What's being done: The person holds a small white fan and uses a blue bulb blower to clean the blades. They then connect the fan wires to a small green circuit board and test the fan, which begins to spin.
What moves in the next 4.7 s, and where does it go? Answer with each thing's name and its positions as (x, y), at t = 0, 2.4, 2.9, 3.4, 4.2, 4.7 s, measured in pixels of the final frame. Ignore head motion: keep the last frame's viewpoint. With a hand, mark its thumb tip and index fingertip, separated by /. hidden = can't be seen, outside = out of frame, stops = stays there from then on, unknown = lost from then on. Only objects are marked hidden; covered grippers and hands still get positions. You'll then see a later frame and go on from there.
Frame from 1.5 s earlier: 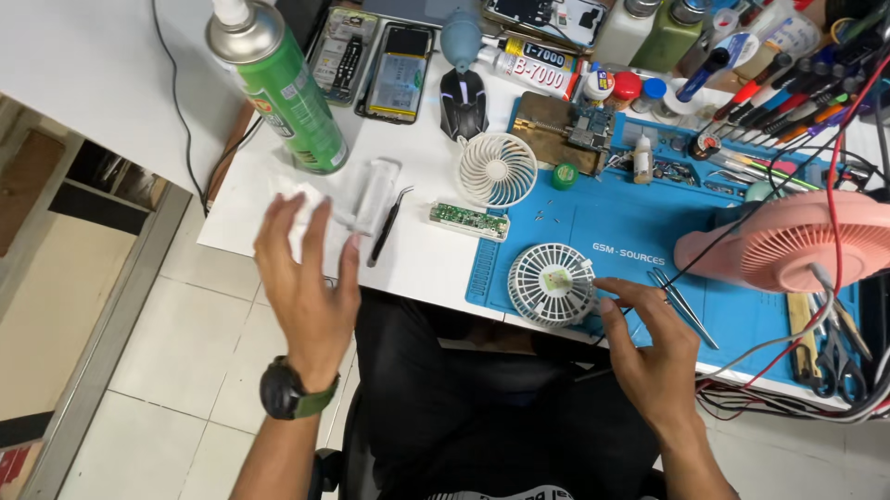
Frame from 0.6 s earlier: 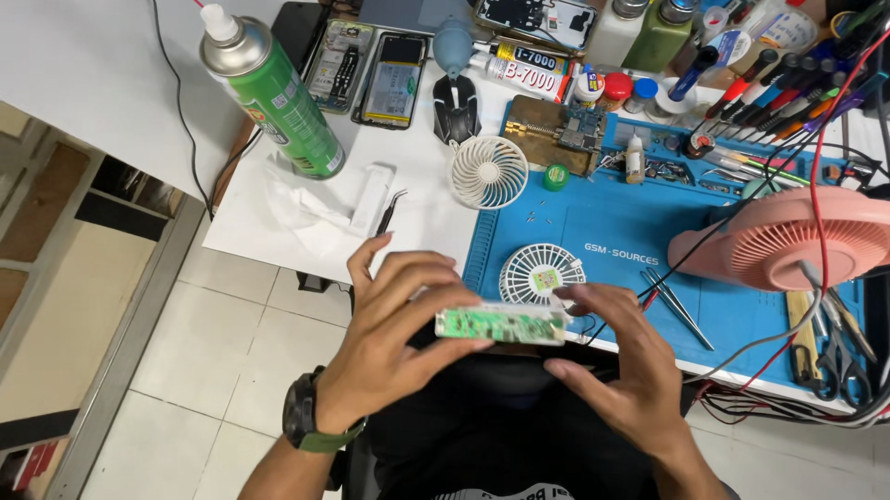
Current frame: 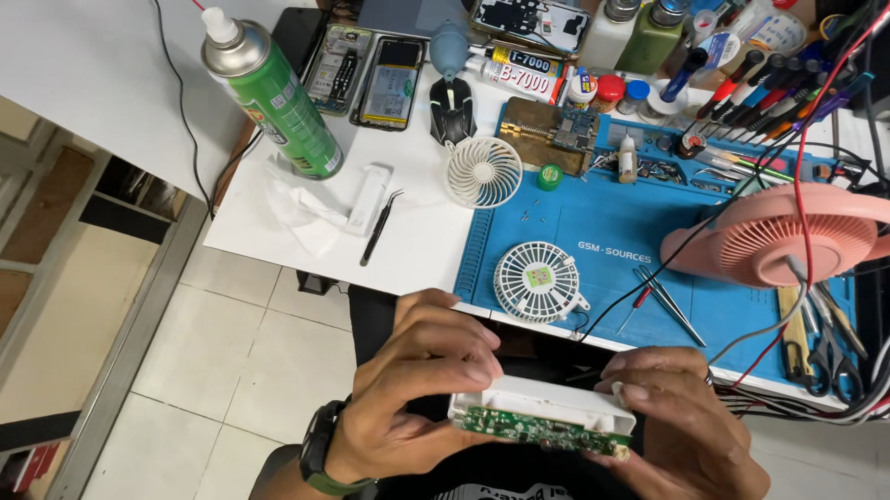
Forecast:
green circuit board in white casing: (542, 419) (437, 252) stops
small white fan head with blades: (537, 282) (647, 418) (603, 387) (485, 260) (606, 425) (677, 476)
left hand: (512, 436)/(480, 385) outside/(617, 392) outside/(568, 298) (474, 303)/(441, 203) outside/(545, 368) outside/(605, 480)

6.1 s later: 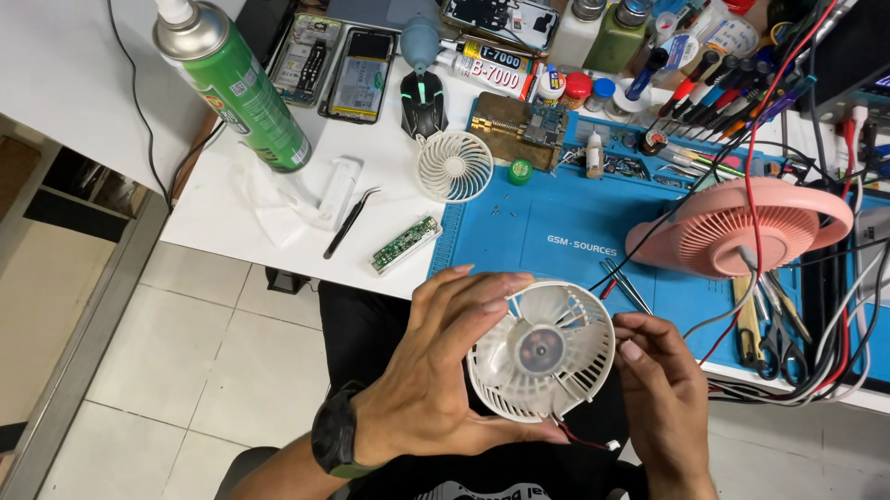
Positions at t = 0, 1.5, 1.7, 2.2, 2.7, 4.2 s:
small white fan head with blades: (541, 350) (516, 323) (512, 318) (509, 309) (514, 307) (516, 363)
left hand: (565, 453)/(505, 319) (542, 379)/(508, 293) (538, 370)/(506, 286) (524, 359)/(509, 281) (530, 350)/(517, 269) (528, 435)/(543, 298)
right hand: (630, 353)/(623, 328) (512, 366)/(527, 317) (509, 351)/(504, 303) (502, 329)/(514, 311) (511, 332)/(516, 304) (544, 390)/(526, 362)

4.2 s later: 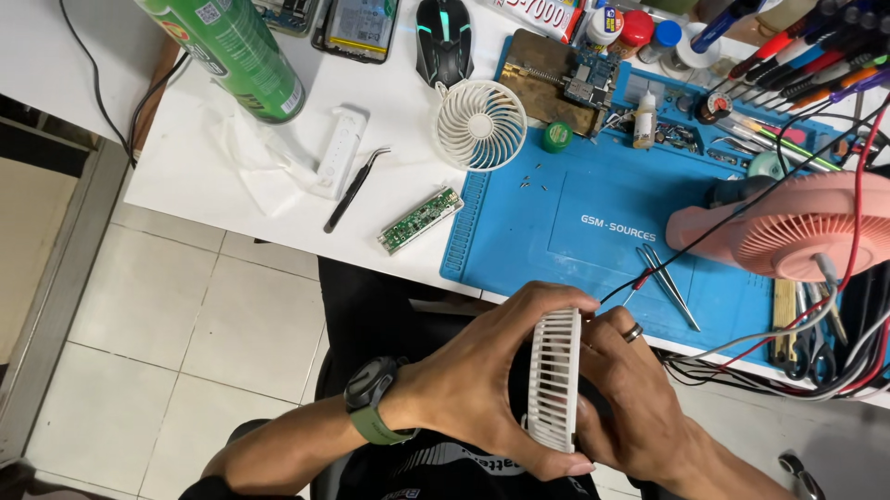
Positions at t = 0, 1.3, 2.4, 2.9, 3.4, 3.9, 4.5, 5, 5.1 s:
small white fan head with blades: (555, 381) (596, 404) (584, 437) (554, 440) (559, 448) (578, 462) (591, 484) outside outside
left hand: (575, 477)/(595, 312) outside/(631, 340) outside/(639, 367) outside/(613, 363) outside/(619, 375) outside/(608, 384) outside/(629, 410) outside/(620, 420) outside/(618, 421)
right hand: (582, 408)/(560, 371) (606, 426)/(605, 409) (603, 472)/(601, 421) (544, 494)/(558, 415) (583, 498)/(604, 429) outside/(618, 484) (628, 492)/outside outside/(636, 489) outside/(636, 486)

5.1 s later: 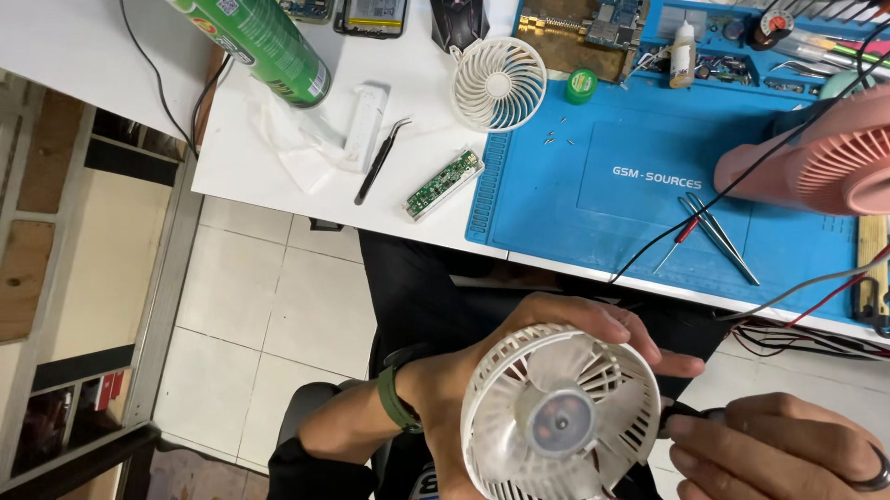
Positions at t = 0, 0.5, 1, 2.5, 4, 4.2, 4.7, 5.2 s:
small white fan head with blades: (559, 417) (567, 418) (567, 400) (372, 285) (572, 336) (575, 333) (581, 324) (569, 330)
blue rubber bulb blower: hidden hidden hidden outside (696, 430) (697, 446) (678, 416) (762, 481)
left hand: outside/(608, 340) outside/(622, 341) outside/(609, 314) (293, 363)/(392, 205) (614, 371)/(536, 293) (612, 369)/(541, 294) (605, 370)/(553, 292) (613, 405)/(550, 259)
right hand: (689, 491)/(674, 438) (634, 456)/(628, 382) (697, 377)/(782, 364) outside (772, 448)/(736, 422) (769, 468)/(734, 438) (732, 427)/(716, 402) outside/(803, 468)

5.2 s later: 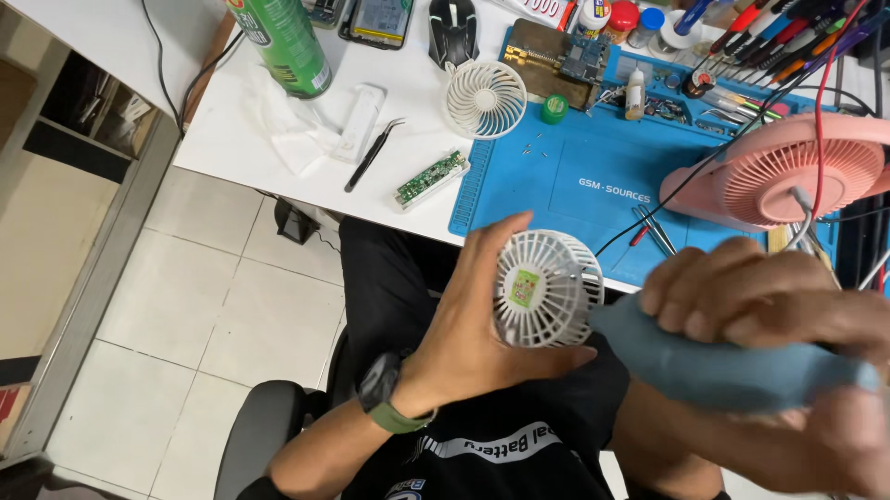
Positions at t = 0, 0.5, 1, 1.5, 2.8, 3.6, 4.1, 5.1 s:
small white fan head with blades: (547, 289) (550, 307) (540, 297) (534, 273) (561, 289) (572, 295) (573, 297) (558, 300)
blue rubber bulb blower: (709, 358) (713, 373) (718, 387) (698, 423) (698, 395) (716, 403) (702, 402) (677, 397)
left hand: (582, 356)/(532, 226) (504, 332)/(581, 247) (493, 317)/(561, 224) (598, 325)/(510, 225) (620, 334)/(558, 241) (623, 352)/(586, 261) (623, 350)/(586, 260) (618, 349)/(567, 250)
right hand: (841, 417)/(737, 352) (816, 364)/(763, 385) (870, 482)/(763, 404) (775, 492)/(760, 450) (755, 464)/(728, 380) (840, 453)/(792, 416) (819, 473)/(769, 421) (696, 448)/(706, 408)

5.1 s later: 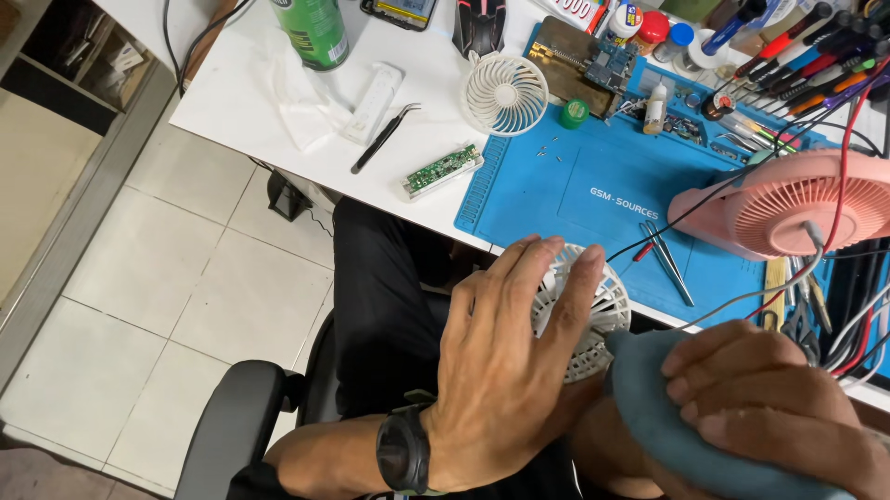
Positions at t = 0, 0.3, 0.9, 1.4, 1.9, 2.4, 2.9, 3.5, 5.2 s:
small white fan head with blades: (577, 312) (574, 315) (586, 308) (602, 336) (596, 329) (592, 336) (563, 304) (576, 316) (596, 317)
blue rubber bulb blower: (688, 424) (684, 424) (724, 409) (738, 412) (729, 383) (704, 383) (631, 359) (689, 336) (753, 461)
left hand: (634, 369)/(593, 262) (628, 368)/(592, 265) (609, 352)/(607, 271) (644, 389)/(623, 291) (640, 378)/(582, 303) (614, 410)/(600, 273) (626, 403)/(555, 248) (621, 416)/(545, 207) (635, 406)/(581, 220)
right hand: (706, 478)/(717, 437) (767, 483)/(731, 451) outside/(732, 405) (829, 446)/(754, 405) (727, 390)/(727, 369) (721, 405)/(683, 371) (720, 386)/(605, 353) (693, 389)/(668, 330) (816, 420)/(815, 440)

